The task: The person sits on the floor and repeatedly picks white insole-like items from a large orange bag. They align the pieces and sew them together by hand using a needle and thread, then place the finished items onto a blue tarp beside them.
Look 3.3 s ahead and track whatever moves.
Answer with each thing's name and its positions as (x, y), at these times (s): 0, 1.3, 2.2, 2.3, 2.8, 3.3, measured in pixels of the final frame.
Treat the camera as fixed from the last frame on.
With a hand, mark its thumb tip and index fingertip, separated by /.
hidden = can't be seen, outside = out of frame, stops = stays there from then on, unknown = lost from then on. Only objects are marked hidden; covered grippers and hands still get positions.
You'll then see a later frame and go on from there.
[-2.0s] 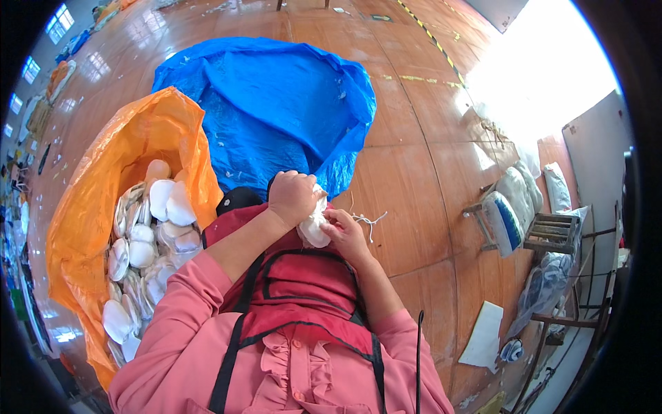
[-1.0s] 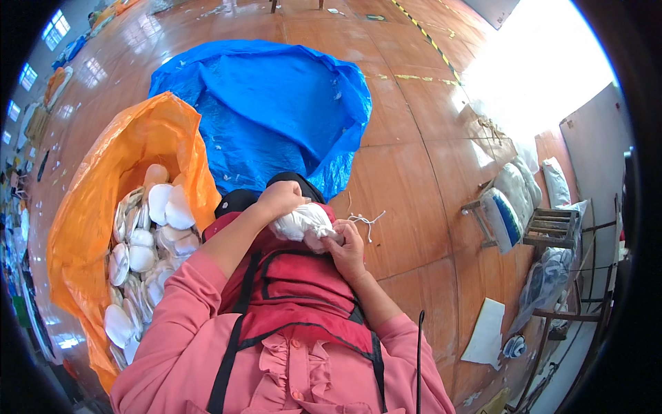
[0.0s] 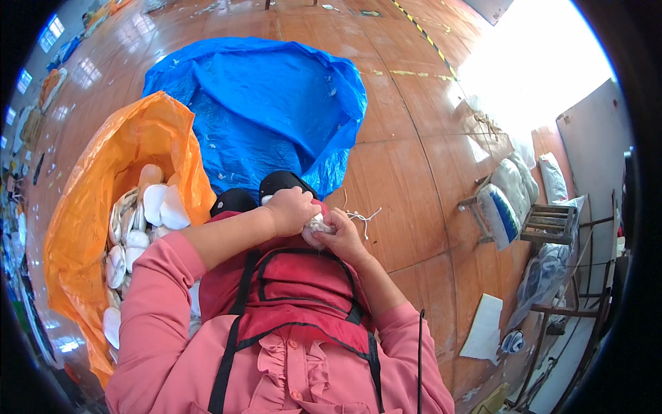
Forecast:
white plush doll shell with grey-haired face: (316, 227) (307, 243) (303, 241) (301, 244) stops
left hand: (305, 219)/(307, 214) (315, 229)/(312, 222) (309, 229)/(300, 215) (309, 234)/(303, 219) (315, 237)/(310, 228) (316, 217)/(306, 221)
right hand: (316, 233)/(325, 226) (328, 239)/(333, 232) (320, 237)/(327, 227) (320, 241)/(327, 229) (319, 254)/(325, 242) (316, 244)/(323, 234)

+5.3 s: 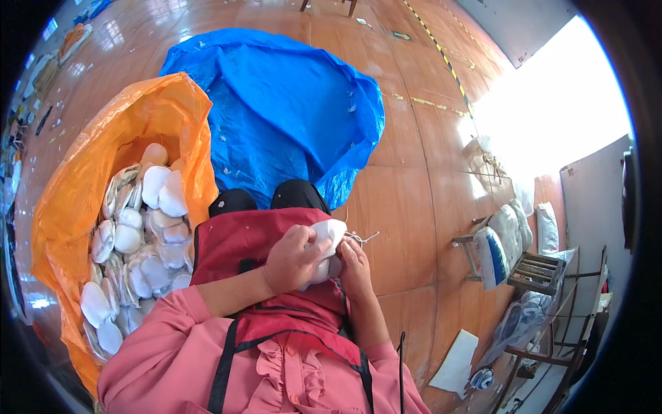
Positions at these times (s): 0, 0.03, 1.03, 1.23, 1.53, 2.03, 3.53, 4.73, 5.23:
white plush doll shell with grey-haired face: (325, 246) (327, 248) (310, 225) (308, 225) (308, 233) (311, 238) (309, 253) (289, 222) (290, 210)
left hand: (320, 256)/(327, 244) (320, 257)/(329, 247) (304, 242)/(295, 231) (304, 233)/(295, 227) (294, 227)/(293, 232) (297, 223)/(296, 224) (302, 251)/(297, 247) (281, 198)/(281, 193) (267, 220)/(258, 187)
right hand: (342, 244)/(335, 239) (342, 245)/(333, 239) (319, 238)/(318, 225) (311, 239)/(312, 227) (320, 243)/(324, 230) (343, 236)/(327, 227) (316, 265)/(310, 250) (335, 226)/(329, 215) (307, 201)/(295, 202)

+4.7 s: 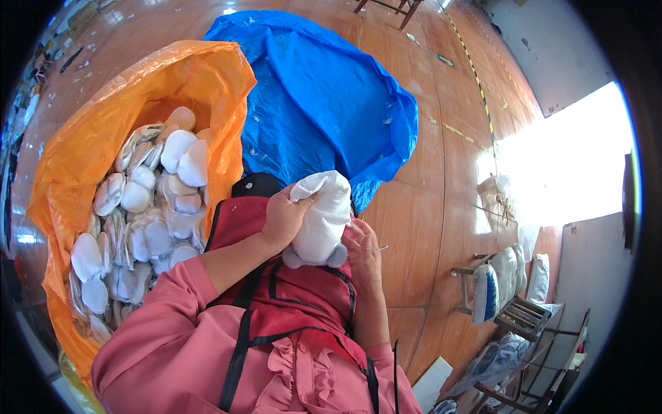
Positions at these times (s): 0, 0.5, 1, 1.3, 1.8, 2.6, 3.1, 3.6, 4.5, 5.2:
white plush doll shell with grey-haired face: (320, 219) (318, 205) (304, 203) (313, 232) (332, 231) (293, 218) (289, 214) (293, 199) (307, 91) (307, 91)
left hand: (318, 194)/(318, 188) (300, 213)/(301, 178) (297, 225)/(295, 205) (292, 249)/(276, 215) (290, 260)/(275, 240) (264, 227)/(258, 204) (264, 201)/(260, 186) (251, 203)/(256, 197) (141, 263)/(123, 255) (117, 275)/(109, 269)
right hand: (362, 233)/(355, 220) (341, 202)/(326, 201) (351, 137)/(341, 119) (300, 221)/(289, 184) (282, 215)/(271, 194) (276, 226)/(272, 201) (291, 221)/(285, 207) (296, 202)/(295, 197) (288, 199)/(284, 196) (296, 195)/(292, 192)

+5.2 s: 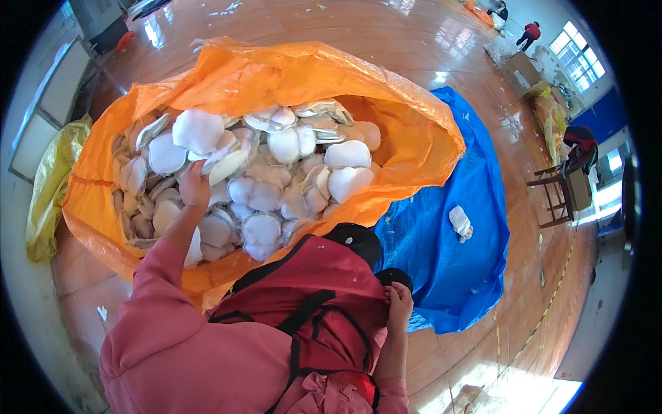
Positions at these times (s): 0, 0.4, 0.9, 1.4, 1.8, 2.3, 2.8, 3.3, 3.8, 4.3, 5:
white inside-out fabric doll shell: (228, 158) (278, 172) (347, 252) (358, 253) (341, 253) (345, 254) (345, 248) (346, 250) (343, 256) (350, 268) (347, 292)
left hand: (207, 172)/(206, 160) (247, 182)/(254, 185) (311, 242)/(307, 223) (342, 241)/(333, 220) (331, 254)/(322, 233) (333, 267)/(326, 235) (332, 247)/(327, 228) (326, 238)/(335, 232) (324, 242)/(332, 230) (330, 260)/(330, 229) (346, 312)/(353, 308)
right hand: (392, 288)/(391, 283) (377, 275)/(378, 266) (361, 272)/(380, 251) (346, 281)/(374, 269) (333, 292)/(353, 279) (326, 296)/(333, 282) (348, 289)/(349, 278) (372, 280)/(364, 270) (367, 281)/(362, 269) (355, 289)/(352, 275) (363, 302)/(359, 303)

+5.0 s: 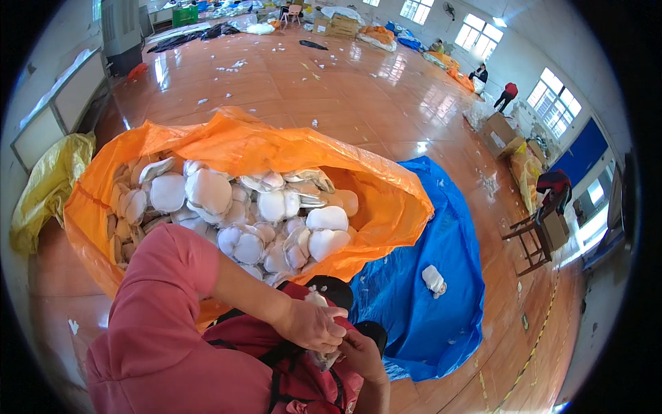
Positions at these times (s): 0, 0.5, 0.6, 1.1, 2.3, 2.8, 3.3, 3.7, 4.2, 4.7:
white inside-out fabric doll shell: (322, 331) (324, 331) (320, 332) (317, 330) (314, 355) (310, 361) (312, 365) (304, 360) (302, 361) (292, 363)
left hand: (321, 347)/(327, 345) (315, 336)/(323, 332) (308, 337)/(318, 333) (304, 342)/(314, 337) (315, 352)/(319, 354) (305, 359)/(307, 361) (320, 355)/(312, 362) (323, 343)/(302, 352) (319, 333)/(304, 354) (304, 367)/(303, 368)
right hand: (336, 342)/(332, 342) (344, 326)/(341, 330) (337, 328)/(336, 331) (332, 336)/(334, 336) (345, 343)/(346, 340) (348, 341)/(340, 338) (337, 347)/(324, 341) (335, 347)/(320, 348) (330, 351)/(317, 354) (308, 365)/(300, 357)

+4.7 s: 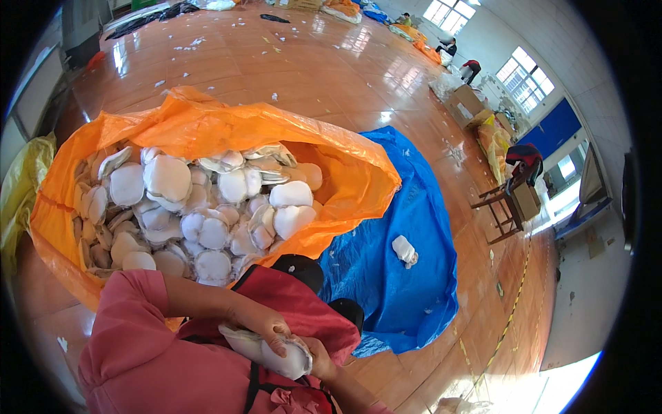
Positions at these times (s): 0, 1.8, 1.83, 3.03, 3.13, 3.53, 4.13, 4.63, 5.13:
white inside-out fabric doll shell: (271, 352) (266, 331) (265, 331) (269, 324) (269, 325) (264, 331) (249, 333) (252, 333) (266, 339)
left hand: (283, 356)/(282, 355) (255, 339)/(270, 332) (253, 340)/(269, 332) (263, 325)/(282, 309) (260, 331)/(279, 310) (258, 336)/(266, 316) (243, 339)/(229, 327) (246, 344)/(246, 336) (258, 341)/(265, 336)
right hand: (288, 352)/(279, 344) (276, 343)/(274, 324) (276, 343)/(273, 324) (275, 337)/(279, 306) (279, 340)/(280, 310) (278, 345)/(273, 316) (261, 342)/(258, 310) (260, 346)/(261, 312) (277, 347)/(275, 321)

